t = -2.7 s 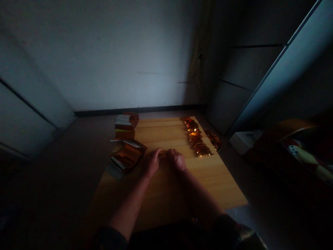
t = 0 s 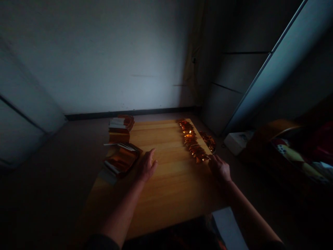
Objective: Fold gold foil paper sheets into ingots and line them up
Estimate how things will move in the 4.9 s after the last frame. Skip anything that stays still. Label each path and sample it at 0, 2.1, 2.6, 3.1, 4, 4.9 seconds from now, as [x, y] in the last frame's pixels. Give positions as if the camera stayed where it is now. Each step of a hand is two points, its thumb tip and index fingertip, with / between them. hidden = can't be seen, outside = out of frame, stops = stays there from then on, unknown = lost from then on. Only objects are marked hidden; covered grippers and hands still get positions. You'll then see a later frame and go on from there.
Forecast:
white-backed gold foil sheet: hidden hidden [139, 158] [162, 166] [158, 172] [160, 171]
right hand: [211, 160]/[208, 158] [165, 157]/[164, 160] [163, 156]/[163, 161] [171, 147]/[168, 148] [163, 157]/[160, 158] [166, 182]/[165, 179]

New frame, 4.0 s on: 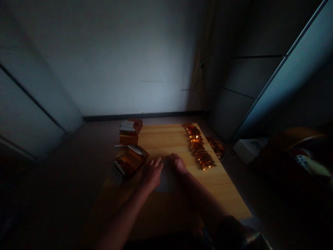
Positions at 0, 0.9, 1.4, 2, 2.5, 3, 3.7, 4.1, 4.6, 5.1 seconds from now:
white-backed gold foil sheet: [164, 176] [166, 175] [167, 168] [165, 165] [168, 166] stops
left hand: [157, 175]/[164, 165] [158, 176]/[167, 166] [160, 170]/[165, 166] [152, 169]/[160, 156] [159, 169]/[164, 166] [161, 174]/[164, 168] stops
right hand: [170, 161]/[166, 162] [171, 187]/[170, 184] [174, 173]/[171, 172] [173, 163]/[173, 166] [173, 167]/[173, 161] [174, 168]/[172, 164] stops

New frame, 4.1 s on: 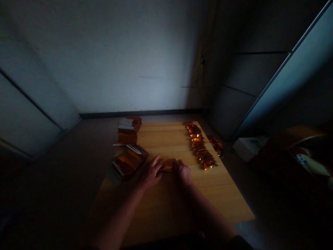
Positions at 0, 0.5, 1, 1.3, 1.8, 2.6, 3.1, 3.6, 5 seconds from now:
left hand: [160, 173]/[164, 166] [161, 173]/[164, 167] [160, 173]/[164, 167] [160, 173]/[165, 165] [160, 173]/[165, 162] [163, 167]/[164, 165] [161, 168]/[164, 165] [160, 168]/[164, 165] [153, 171]/[162, 162]
right hand: [174, 166]/[174, 166] [174, 166]/[174, 165] [174, 166]/[174, 164] [174, 166]/[174, 162] [174, 164]/[173, 162] [175, 165]/[174, 164] [172, 165]/[173, 162] [170, 170]/[174, 158] [165, 168]/[164, 160]

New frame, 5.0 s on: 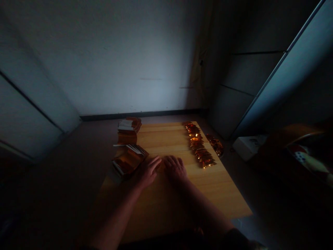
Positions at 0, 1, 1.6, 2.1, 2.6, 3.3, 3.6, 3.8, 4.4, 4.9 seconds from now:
left hand: [153, 171]/[162, 162] [161, 171]/[163, 166] [160, 172]/[163, 166] [154, 170]/[163, 163] [154, 166]/[162, 163] [157, 163]/[161, 162] [157, 161]/[160, 155] [158, 160]/[160, 155] [158, 161]/[160, 155] [158, 161]/[160, 159]
right hand: [165, 168]/[163, 160] [165, 168]/[163, 160] [164, 167]/[164, 161] [165, 164]/[164, 161] [165, 163]/[164, 161] [170, 161]/[168, 162] [171, 159]/[170, 159] [171, 159]/[170, 157] [174, 159]/[172, 155] [174, 159]/[172, 157]

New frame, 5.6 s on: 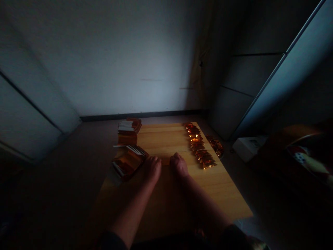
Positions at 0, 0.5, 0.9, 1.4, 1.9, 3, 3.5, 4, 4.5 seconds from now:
left hand: [158, 162]/[160, 165] [160, 163]/[159, 165] [160, 163]/[159, 164] [156, 165]/[160, 163] [158, 164]/[159, 158] [160, 167]/[162, 168] [161, 166]/[163, 168] [160, 164]/[160, 167] [160, 162]/[159, 165]
right hand: [173, 161]/[171, 163] [165, 163]/[171, 160] [170, 163]/[171, 160] [178, 162]/[174, 160] unknown

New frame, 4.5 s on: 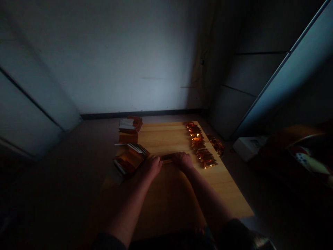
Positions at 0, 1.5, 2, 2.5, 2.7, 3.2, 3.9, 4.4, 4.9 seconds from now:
left hand: [161, 161]/[160, 164] [160, 167]/[164, 167] [160, 168]/[165, 165] [160, 168]/[165, 164] [160, 168]/[165, 164] [160, 168]/[165, 164] [160, 169]/[164, 165] [158, 167]/[161, 163] [160, 165]/[164, 161]
right hand: [174, 157]/[175, 158] [169, 161]/[172, 161] [172, 161]/[173, 159] [181, 156]/[179, 156] [176, 156]/[178, 150] [174, 156]/[179, 148] [169, 160]/[170, 156] [168, 161]/[168, 153] [169, 161]/[169, 159]

